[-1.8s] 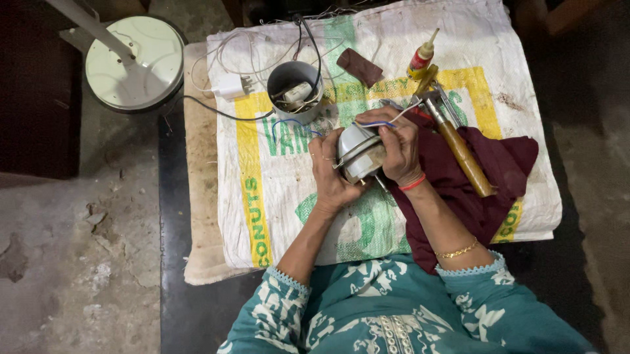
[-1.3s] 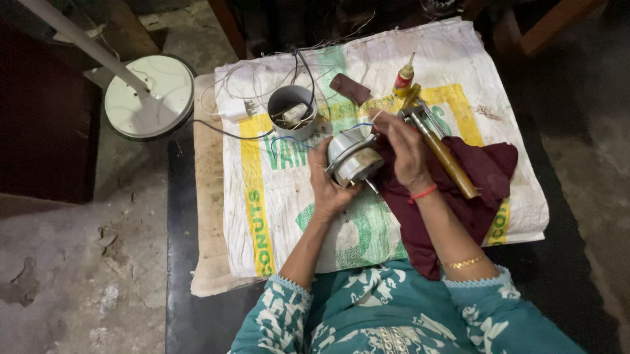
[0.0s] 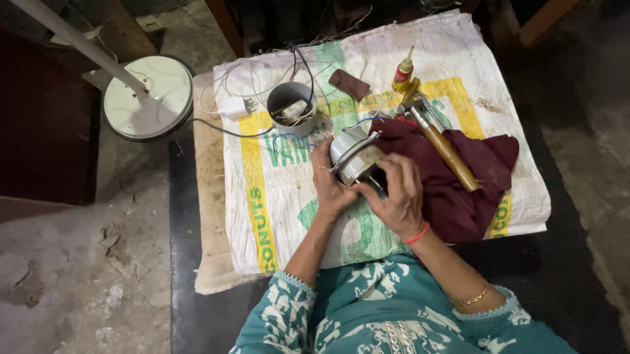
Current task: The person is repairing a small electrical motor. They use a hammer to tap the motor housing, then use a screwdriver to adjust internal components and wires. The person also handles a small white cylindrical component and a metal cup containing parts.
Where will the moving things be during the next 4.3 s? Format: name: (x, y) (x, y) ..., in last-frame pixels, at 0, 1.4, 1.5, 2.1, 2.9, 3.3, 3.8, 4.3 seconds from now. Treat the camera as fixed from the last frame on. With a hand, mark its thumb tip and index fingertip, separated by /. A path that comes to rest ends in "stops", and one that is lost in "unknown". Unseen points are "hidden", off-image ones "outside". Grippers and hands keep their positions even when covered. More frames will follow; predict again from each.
wooden-handled hammer: (445, 147) (380, 242) (379, 241) (369, 240) (367, 233) (392, 224) (458, 138) (458, 138)
left hand: (373, 177)/(330, 137) (369, 175)/(320, 148) stops
right hand: (355, 184)/(381, 157) (399, 205)/(378, 218) (397, 204)/(378, 215) (385, 206)/(372, 216) (386, 204)/(373, 213) (396, 192)/(387, 202) (393, 159)/(399, 151) (382, 168)/(384, 170)

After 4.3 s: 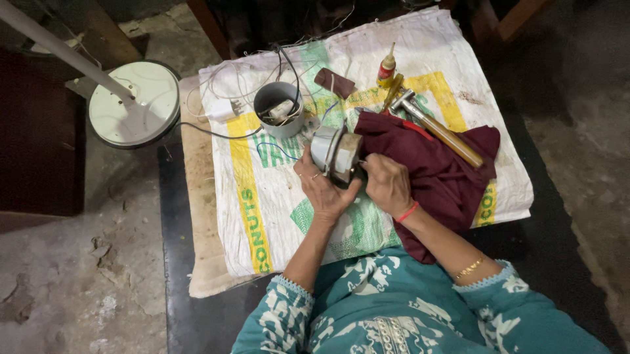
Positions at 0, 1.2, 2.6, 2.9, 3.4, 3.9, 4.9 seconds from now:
grey metal electric motor: (336, 151) (332, 153) (336, 155) (346, 158) (352, 163) (346, 159) (349, 154)
left hand: (359, 176)/(307, 147) (354, 169)/(301, 145) (354, 178)/(308, 147) (351, 175)/(314, 147) (354, 179)/(322, 148) (359, 181)/(308, 150) (369, 180)/(318, 146)
right hand: (368, 165)/(370, 166) (364, 166)/(366, 164) (368, 170)/(371, 169) (369, 166)/(376, 177) (394, 108)/(365, 111) (379, 116)/(338, 128) (376, 108)/(338, 126)

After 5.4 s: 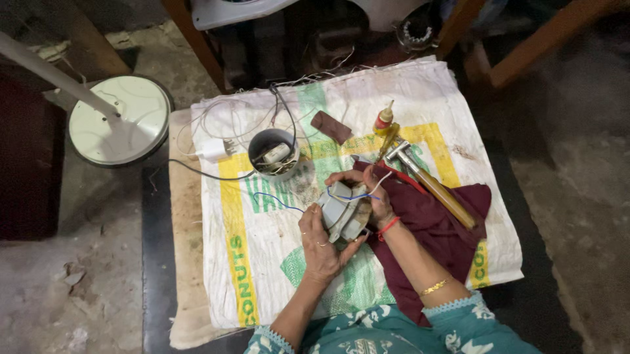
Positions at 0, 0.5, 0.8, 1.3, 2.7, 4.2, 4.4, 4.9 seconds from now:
grey cup-shaped motor cover: (274, 154) (274, 154) (274, 154) (280, 156) (321, 144) (254, 152) stops
right hand: (373, 166)/(335, 180) (373, 168)/(337, 182) (359, 151)/(334, 174) (298, 160)/(298, 157) (346, 142)/(337, 141) (290, 113)/(293, 120) (358, 125)/(351, 128) (388, 180)/(342, 184)

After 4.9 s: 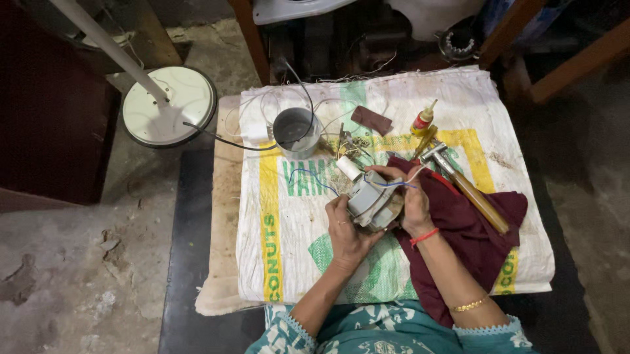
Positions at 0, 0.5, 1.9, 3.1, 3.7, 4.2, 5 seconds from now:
grey metal electric motor: (374, 202) (355, 206) (356, 208) (366, 215) stops
thin metal screw: hidden hidden (372, 127) (370, 132) (370, 140) (364, 147) (358, 186)
left hand: (383, 229)/(347, 192) (360, 238)/(341, 182) (364, 242)/(342, 182) (366, 239)/(360, 188) (364, 236)/(355, 180) stops
right hand: (420, 165)/(373, 168) (435, 178)/(393, 176) (379, 128)/(376, 124) (375, 133)/(372, 128) (376, 139)/(373, 135) (368, 145)/(370, 142) (364, 186)/(362, 187)

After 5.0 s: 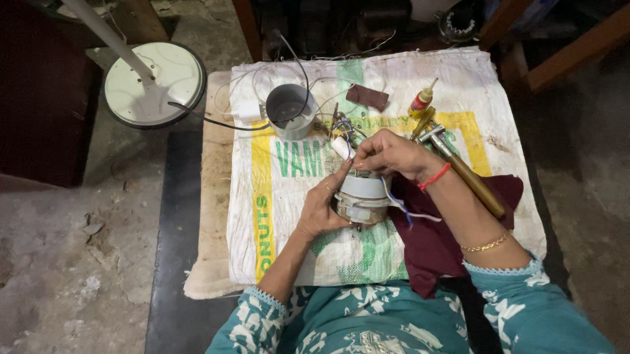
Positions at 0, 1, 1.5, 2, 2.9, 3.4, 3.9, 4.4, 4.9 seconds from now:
thin metal screw: (355, 167) (357, 174) (363, 156) (355, 162) (351, 163) (351, 162) (350, 164) (349, 164) (357, 150)
right hand: (361, 167)/(360, 168) (364, 180)/(365, 174) (379, 151)/(372, 144) (362, 162)/(362, 154) (359, 162)/(354, 157) (357, 163)/(354, 158) (358, 167)/(356, 161) (352, 167)/(350, 158) (358, 149)/(357, 143)

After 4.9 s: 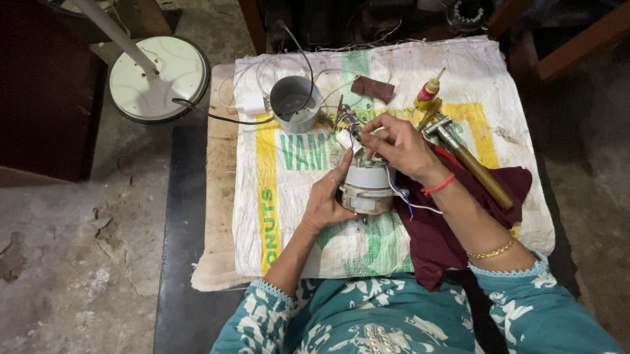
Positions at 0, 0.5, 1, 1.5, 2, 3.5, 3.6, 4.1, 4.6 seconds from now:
thin metal screw: (361, 144) (362, 154) (354, 155) (355, 159) (353, 155) hidden hidden hidden hidden
left hand: (365, 209)/(349, 149) (368, 210)/(349, 149) (368, 211)/(349, 150) (367, 211)/(349, 149) (366, 210)/(344, 147) (367, 209)/(344, 144) (368, 210)/(347, 146) (361, 205)/(340, 150) (370, 213)/(346, 137)
right hand: (363, 142)/(362, 137) (377, 126)/(367, 135) (357, 157)/(358, 151) (359, 159)/(360, 139) (355, 159)/(359, 139) (447, 118)/(414, 131) (465, 124)/(430, 134) (438, 150)/(418, 156) (432, 152)/(415, 156)

